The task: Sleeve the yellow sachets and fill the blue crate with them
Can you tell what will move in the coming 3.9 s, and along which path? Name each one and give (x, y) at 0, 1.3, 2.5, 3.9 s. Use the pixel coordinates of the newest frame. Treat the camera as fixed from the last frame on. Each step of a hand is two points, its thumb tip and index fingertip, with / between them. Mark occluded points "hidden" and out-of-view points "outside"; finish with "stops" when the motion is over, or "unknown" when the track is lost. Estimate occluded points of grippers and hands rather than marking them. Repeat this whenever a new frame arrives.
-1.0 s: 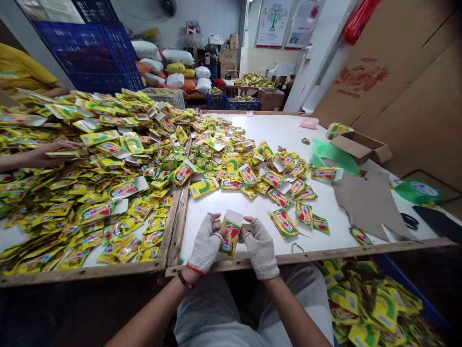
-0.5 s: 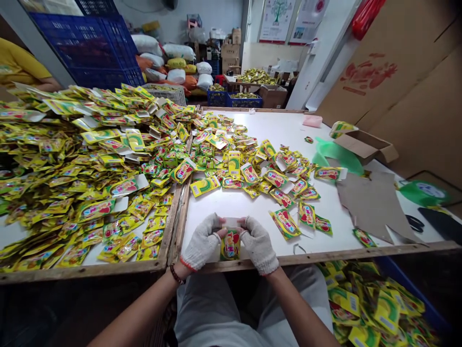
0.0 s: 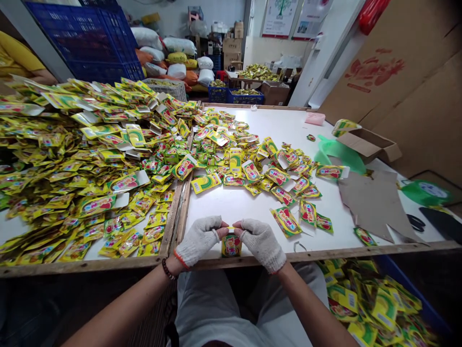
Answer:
yellow sachet with card sleeve: hidden hidden (233, 231) (235, 242)
left hand: (229, 230)/(229, 232) (148, 199)/(146, 186) (232, 221)/(224, 212) (230, 232)/(233, 228)
right hand: (236, 229)/(231, 229) (283, 246)/(280, 236) (243, 230)/(249, 218) (242, 229)/(237, 229)

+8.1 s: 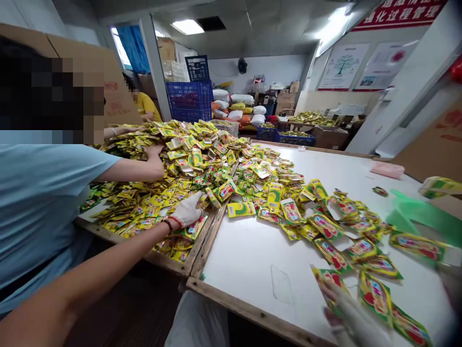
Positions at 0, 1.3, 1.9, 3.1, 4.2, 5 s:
yellow sachet with card sleeve: (210, 198) (252, 279) (251, 286) hidden hidden hidden
yellow sachet with card sleeve: hidden (209, 206) (209, 206) (214, 201) (255, 282) (253, 285)
left hand: (202, 208)/(204, 196) (246, 275)/(249, 263) (250, 270)/(251, 269) (218, 203)/(209, 193) (254, 275)/(254, 276) (250, 270)/(252, 276)
right hand: (328, 308)/(322, 288) (267, 281)/(266, 267) (263, 274)/(257, 270) unknown

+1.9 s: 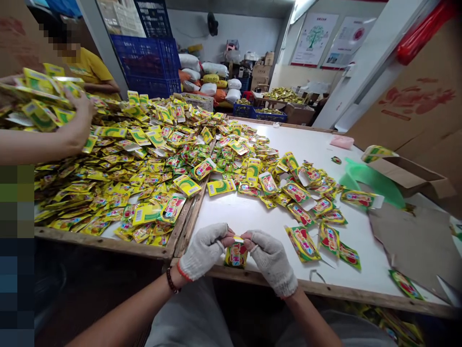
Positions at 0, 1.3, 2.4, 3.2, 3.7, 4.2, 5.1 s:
yellow sachet with card sleeve: (187, 186) (193, 181) (239, 249) (238, 252) (266, 256) hidden hidden
yellow sachet with card sleeve: (173, 207) (173, 207) (173, 207) (173, 207) (173, 207) (189, 196) (236, 241)
left hand: (234, 240)/(235, 238) (196, 183)/(185, 174) (238, 243)/(239, 244) (235, 240)/(237, 244) (214, 223)/(213, 215) (186, 206)/(190, 194) (233, 240)/(233, 228)

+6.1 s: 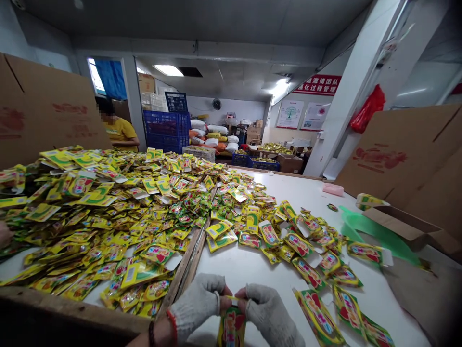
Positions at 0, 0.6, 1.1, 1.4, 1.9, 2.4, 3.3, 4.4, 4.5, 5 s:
yellow sachet with card sleeve: (160, 255) (160, 255) (160, 255) (166, 255) (176, 256) (232, 314) (234, 319) hidden hidden hidden
yellow sachet with card sleeve: (142, 274) (142, 274) (142, 274) (142, 274) (142, 274) (142, 274) (142, 274) (168, 271) (200, 281) (229, 318)
left hand: (236, 301)/(231, 303) (226, 320)/(235, 322) (198, 284)/(207, 273) (154, 259)/(172, 246) (175, 267)/(174, 251) (225, 306)/(225, 288) (232, 301)/(231, 305) (176, 264)/(176, 263) (194, 275)/(197, 266) (225, 305)/(228, 303)
right hand: (241, 300)/(235, 301) (249, 326)/(234, 310) unknown

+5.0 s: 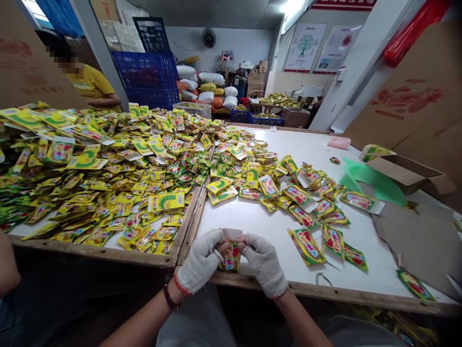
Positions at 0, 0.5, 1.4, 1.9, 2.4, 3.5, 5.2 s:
yellow sachet with card sleeve: hidden hidden (211, 233) (215, 233) (235, 241) (237, 254) hidden
left hand: (227, 244)/(230, 242) (229, 244)/(231, 245) (223, 251)/(227, 255) (223, 245)/(229, 242) (240, 243)/(242, 226) (232, 244)/(236, 240) (166, 214)/(178, 204)
right hand: (242, 243)/(237, 242) (237, 243)/(231, 244) (243, 255)/(230, 248) (256, 252)/(244, 241) (323, 280)/(317, 259) (245, 248)/(237, 235) unknown

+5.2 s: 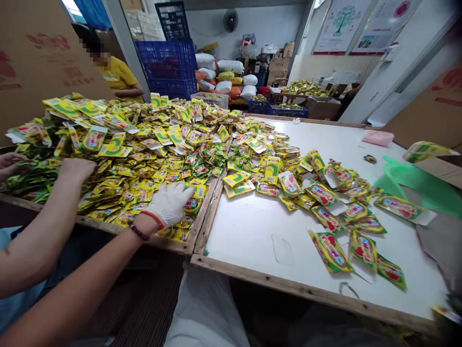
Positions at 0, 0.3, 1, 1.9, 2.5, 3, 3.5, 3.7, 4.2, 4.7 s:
yellow sachet with card sleeve: hidden (200, 205) (252, 239) (252, 252) (266, 254) hidden hidden hidden hidden hidden
yellow sachet with card sleeve: (193, 191) (193, 191) (193, 191) (193, 191) (193, 191) (215, 197) (256, 238) (257, 240) (252, 246) (246, 247)
left hand: (184, 204)/(196, 195) (189, 205)/(195, 205) (250, 234)/(242, 217) (252, 235)/(250, 240) (237, 223)/(243, 221) (216, 208)/(215, 198) (252, 234)/(242, 221) (253, 237)/(246, 220) (248, 242)/(250, 233) (243, 233)/(241, 223)

